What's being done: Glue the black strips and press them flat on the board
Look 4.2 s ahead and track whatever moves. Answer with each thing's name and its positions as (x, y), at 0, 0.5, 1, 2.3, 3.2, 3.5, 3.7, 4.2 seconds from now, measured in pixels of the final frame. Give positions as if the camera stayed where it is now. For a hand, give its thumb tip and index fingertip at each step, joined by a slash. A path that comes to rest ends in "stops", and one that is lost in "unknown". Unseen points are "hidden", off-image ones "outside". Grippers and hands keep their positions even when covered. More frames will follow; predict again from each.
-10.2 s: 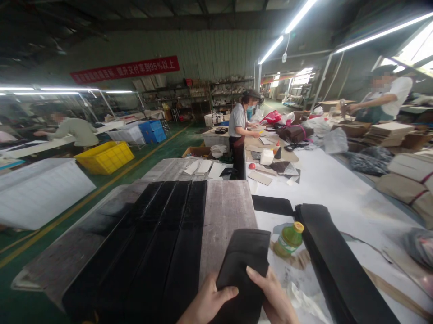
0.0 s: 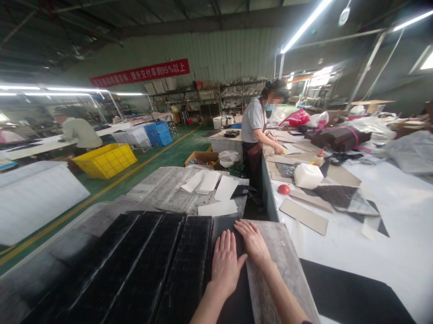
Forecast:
left hand: (246, 254)/(234, 235) (245, 254)/(233, 234) (245, 254)/(234, 235) (246, 259)/(234, 239) (249, 271)/(237, 249) (245, 267)/(234, 246) (247, 270)/(233, 248) (247, 272)/(234, 249)
right hand: (244, 235)/(234, 226) (244, 234)/(234, 225) (246, 235)/(234, 228) (245, 235)/(233, 230) (247, 242)/(235, 236) (247, 242)/(236, 236) (247, 242)/(235, 236) (253, 247)/(239, 242)

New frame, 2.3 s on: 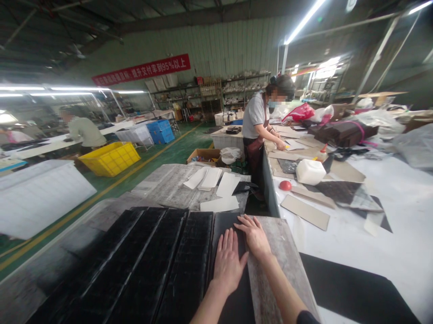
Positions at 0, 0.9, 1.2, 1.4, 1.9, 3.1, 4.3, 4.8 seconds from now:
left hand: (246, 252)/(235, 234) (249, 264)/(237, 243) (245, 260)/(234, 241) (247, 263)/(234, 242) (247, 265)/(234, 243) (249, 279)/(236, 254) (250, 284)/(235, 255) (251, 289)/(236, 259)
right hand: (245, 230)/(234, 226) (248, 237)/(236, 231) (248, 236)/(236, 231) (247, 236)/(236, 231) (253, 241)/(239, 236) (250, 243)/(239, 238) (255, 246)/(240, 240) (251, 252)/(238, 248)

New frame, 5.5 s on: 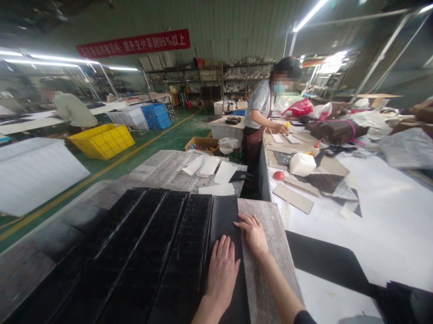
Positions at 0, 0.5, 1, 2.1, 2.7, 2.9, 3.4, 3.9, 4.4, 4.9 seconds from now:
left hand: (232, 256)/(232, 240) (224, 238)/(224, 229) (226, 232)/(225, 233) (237, 251)/(233, 233) (238, 254)/(231, 235) (239, 254)/(231, 235) (240, 259)/(231, 239) (238, 261)/(232, 240) (237, 262)/(232, 241) (238, 264)/(232, 243)
right hand: (246, 227)/(234, 224) (247, 228)/(234, 222) (246, 227)/(234, 221) (248, 227)/(238, 220) (251, 235)/(236, 230) (251, 235)/(236, 230) (248, 234)/(236, 231) (249, 235)/(236, 231) stops

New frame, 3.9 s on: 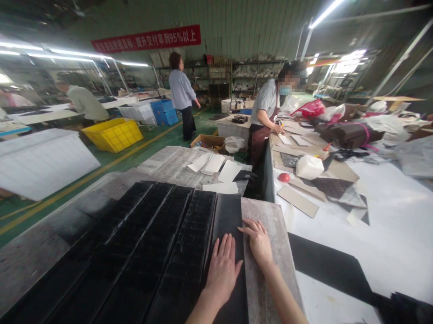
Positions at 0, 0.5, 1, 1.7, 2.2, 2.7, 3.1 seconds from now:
left hand: (240, 258)/(234, 238) (239, 259)/(234, 239) (239, 261)/(234, 241) (239, 261)/(234, 241) (240, 262)/(234, 241) (240, 264)/(233, 242) (239, 268)/(234, 246)

